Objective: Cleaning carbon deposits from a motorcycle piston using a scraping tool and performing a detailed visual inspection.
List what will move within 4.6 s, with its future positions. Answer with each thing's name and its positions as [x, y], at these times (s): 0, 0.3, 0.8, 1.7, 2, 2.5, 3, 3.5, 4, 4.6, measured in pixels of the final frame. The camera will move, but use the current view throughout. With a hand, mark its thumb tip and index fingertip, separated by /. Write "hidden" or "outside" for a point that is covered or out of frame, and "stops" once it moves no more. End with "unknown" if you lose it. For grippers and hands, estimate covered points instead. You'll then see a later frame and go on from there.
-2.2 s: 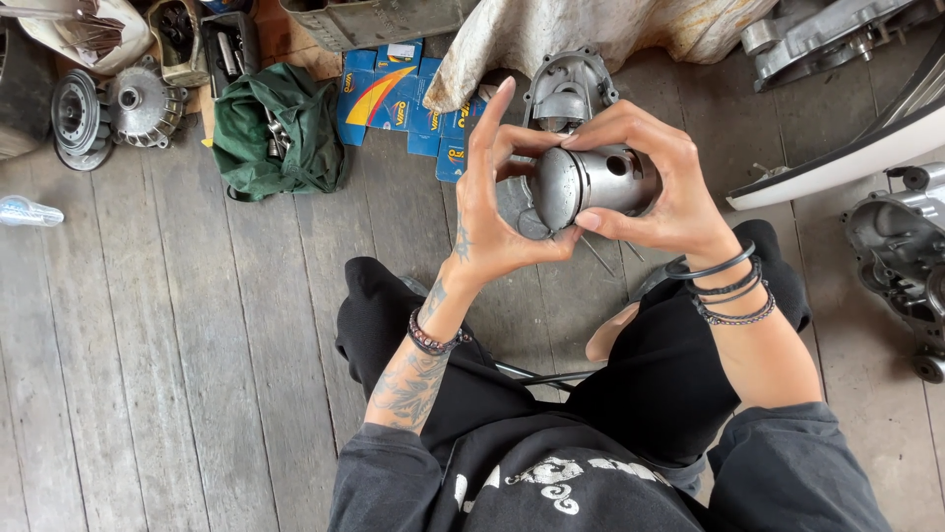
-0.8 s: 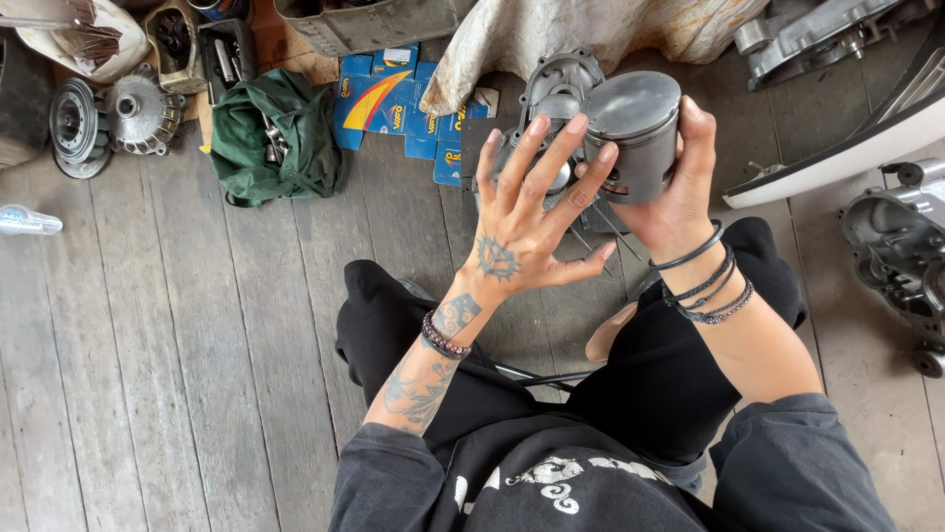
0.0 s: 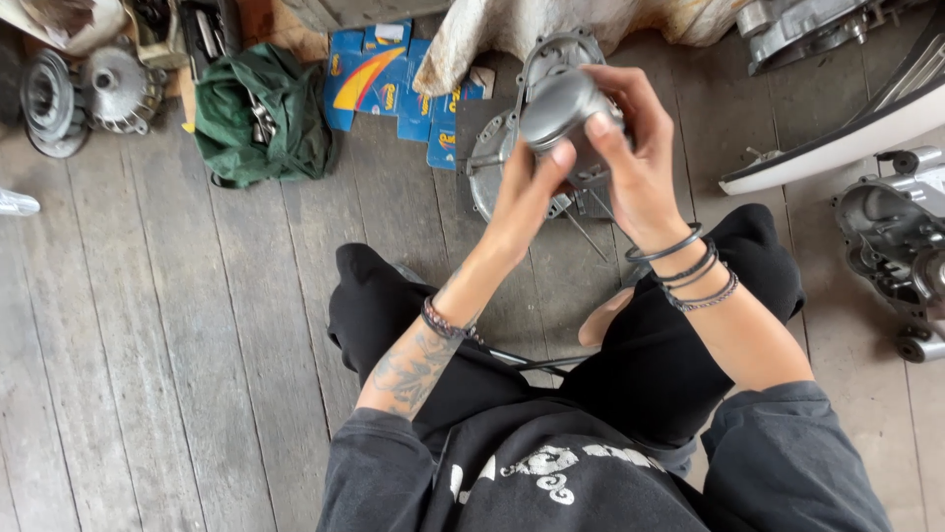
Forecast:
silver metal piston: [570, 124] [493, 114] [457, 156] [450, 150] [505, 162] [526, 175] [529, 204] [528, 202] [528, 205] [522, 212]
thin metal piston ring: hidden hidden hidden [543, 97] [514, 146] [531, 161] [543, 188] [541, 179] [539, 177] [532, 175]
left hand: [567, 148]/[563, 108] [443, 101]/[505, 87] [408, 118]/[508, 116] [407, 121]/[488, 113] [501, 111]/[497, 99] [556, 152]/[531, 124] [520, 163]/[542, 157] [510, 163]/[567, 152] [504, 187]/[560, 139] [484, 179]/[560, 159]
right hand: [590, 120]/[582, 80] [586, 103]/[567, 85] [540, 228]/[513, 203] [542, 109]/[549, 106] [532, 161]/[538, 153] [540, 190]/[548, 156] [588, 211]/[534, 128] [568, 209]/[532, 130] [572, 221]/[542, 140] [580, 193]/[547, 144]

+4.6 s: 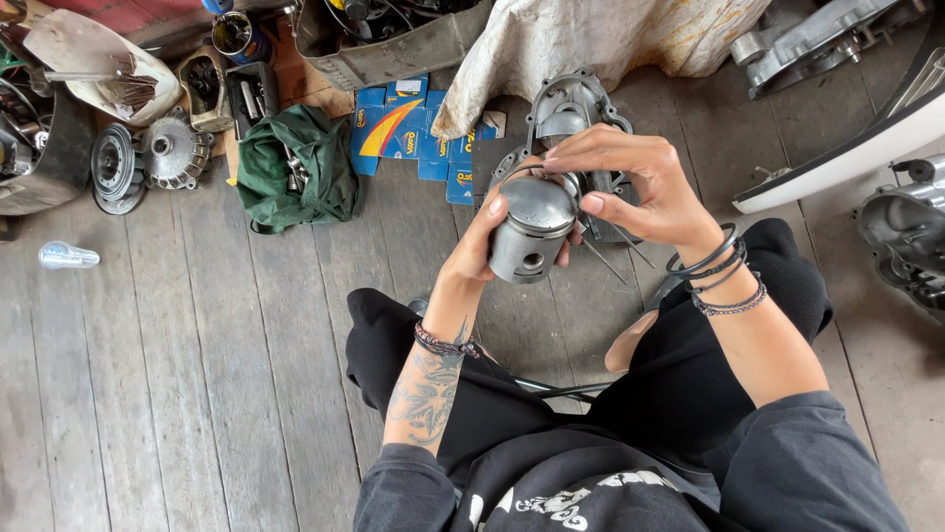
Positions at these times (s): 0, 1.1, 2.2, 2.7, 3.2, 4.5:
silver metal piston: [532, 229] [543, 204] [560, 240] [566, 249] [567, 259] [545, 245]
thin metal piston ring: [537, 195] [546, 193] [563, 239] [570, 249] [574, 259] hidden
left hand: [496, 201]/[563, 181] [554, 226]/[537, 162] [583, 277]/[561, 203] [590, 283]/[573, 209] [586, 295]/[568, 223] [568, 291]/[524, 219]
right hand: [581, 207]/[549, 168] [579, 203]/[555, 163] [561, 223]/[572, 200] [562, 221]/[564, 190] [577, 216]/[518, 201] [578, 198]/[523, 180]

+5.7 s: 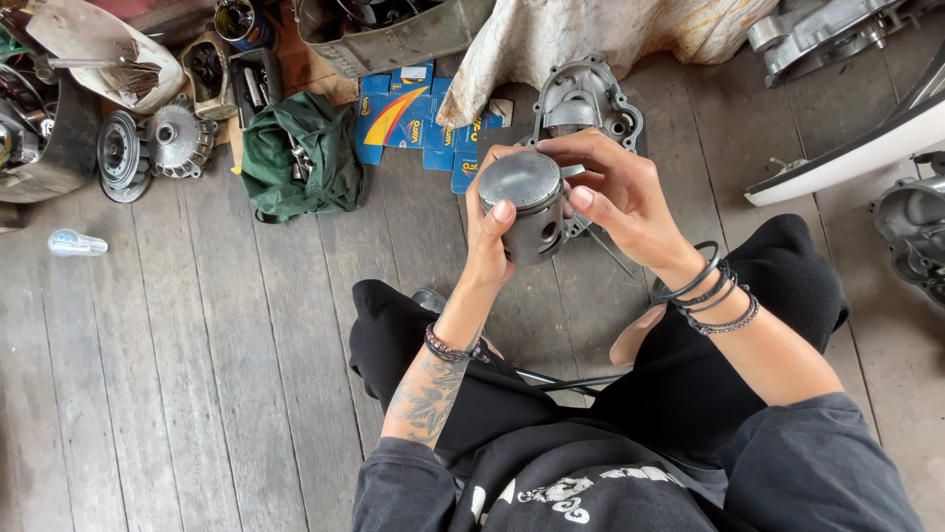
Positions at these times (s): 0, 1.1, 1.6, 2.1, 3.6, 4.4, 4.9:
silver metal piston: [523, 204] [547, 231] [554, 233] [560, 229] [570, 227] [527, 176] [574, 199]
left hand: [514, 207]/[544, 161] [525, 222]/[587, 196] [540, 227]/[580, 186] [542, 206]/[565, 183] [543, 208]/[572, 153] [514, 200]/[496, 121] [547, 259]/[535, 139]
right hand: [570, 190]/[541, 146] [586, 220]/[526, 162] [598, 220]/[534, 160] [586, 236]/[539, 163] [618, 226]/[561, 144] [538, 225]/[559, 145] [607, 224]/[582, 148]

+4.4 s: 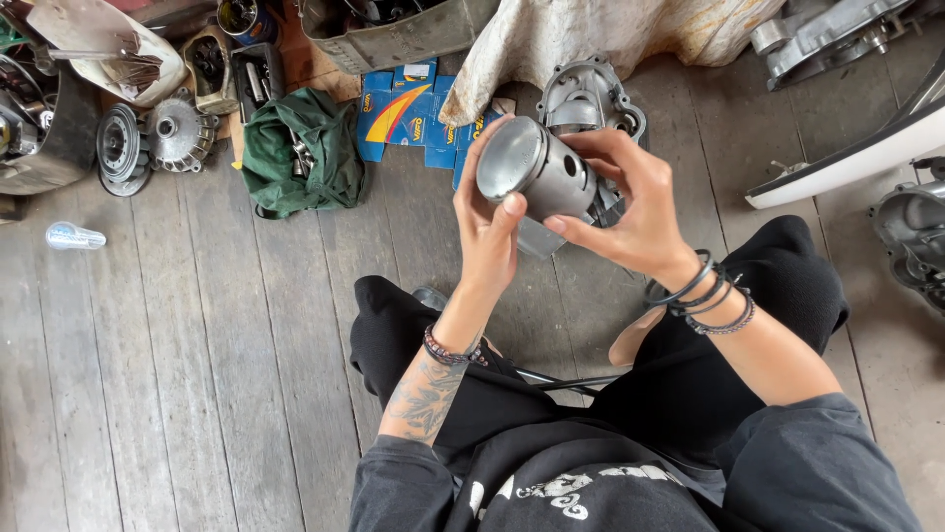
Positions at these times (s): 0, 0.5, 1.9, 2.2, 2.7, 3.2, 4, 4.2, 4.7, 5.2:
silver metal piston: [534, 173] [582, 196] [597, 211] [593, 211] [608, 193] [600, 211] [611, 227] [610, 232] [609, 229] [612, 222]
left hand: [522, 197]/[503, 117] [554, 256]/[544, 135] [579, 263]/[545, 176] [574, 267]/[540, 182] [585, 254]/[555, 160] [577, 264]/[549, 190] [595, 266]/[581, 194] [596, 270]/[585, 199] [590, 269]/[579, 192] [598, 266]/[577, 160]
right hand: [544, 223]/[566, 142] [614, 222]/[589, 146] [624, 239]/[607, 160] [620, 235]/[602, 158] [649, 202]/[621, 140] [630, 228]/[608, 160] [587, 271]/[586, 183] [586, 279]/[587, 192] [582, 274]/[589, 193] [584, 263]/[597, 187]

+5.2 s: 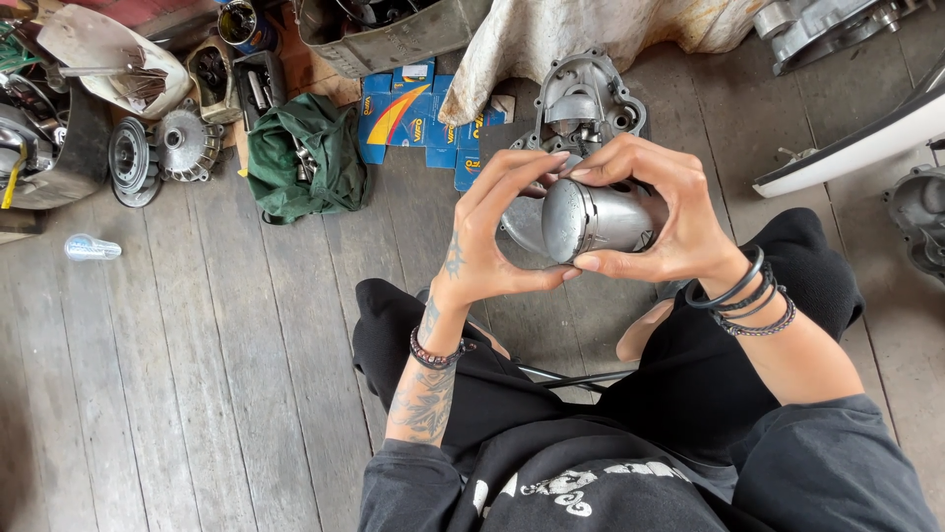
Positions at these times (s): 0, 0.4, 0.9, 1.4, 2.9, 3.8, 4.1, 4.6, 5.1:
silver metal piston: [600, 220] [595, 214] [600, 224] [590, 181] [568, 155] [564, 163] [564, 162] [572, 178] [576, 178]
left hand: [587, 265]/[562, 159] [576, 252]/[556, 160] [576, 257]/[554, 158] [583, 225]/[556, 141] [556, 178]/[553, 111] [552, 186]/[558, 119] [543, 179]/[558, 112] [538, 197]/[576, 144] [549, 196]/[581, 136]
right hand: [573, 262]/[584, 185] [562, 255]/[567, 173] [554, 263]/[568, 188] [591, 213]/[582, 133] [578, 172]/[574, 110] [576, 189]/[577, 110] [587, 182]/[572, 108] [589, 198]/[591, 128] [599, 188]/[587, 125]

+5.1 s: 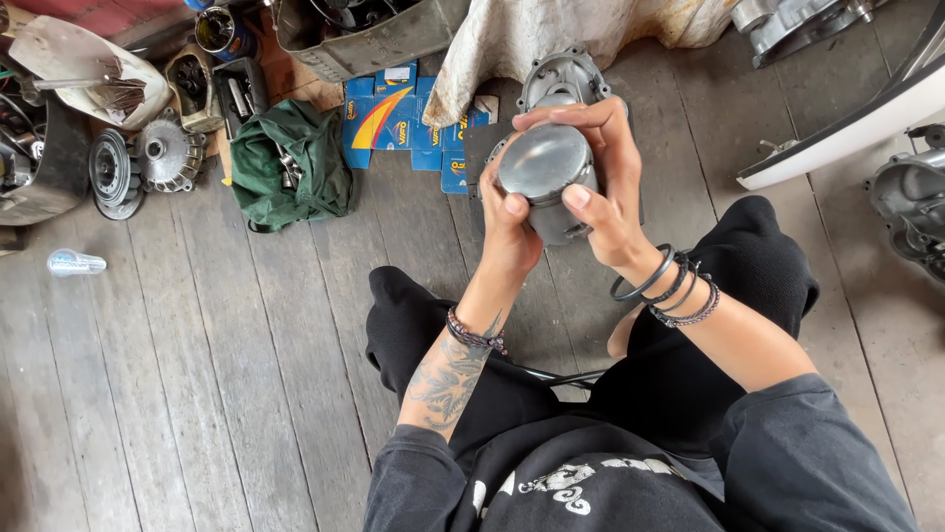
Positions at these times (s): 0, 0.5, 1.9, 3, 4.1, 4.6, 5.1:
silver metal piston: [549, 180] [541, 176] [514, 179] [490, 166] [476, 154] [474, 175] [501, 215]
long dark scraping tool: hidden hidden hidden hidden hidden [582, 184] [678, 216]
left hand: [523, 200]/[555, 137] [497, 184]/[531, 146] [447, 163]/[513, 119] [445, 178]/[485, 110] [456, 136]/[493, 116] [418, 151]/[493, 133] [451, 191]/[528, 182]
right hand: [569, 191]/[557, 127] [546, 190]/[563, 125] [512, 225]/[549, 152] [503, 234]/[549, 125] [574, 226]/[580, 202] [600, 194]/[585, 197] [649, 261]/[620, 239]

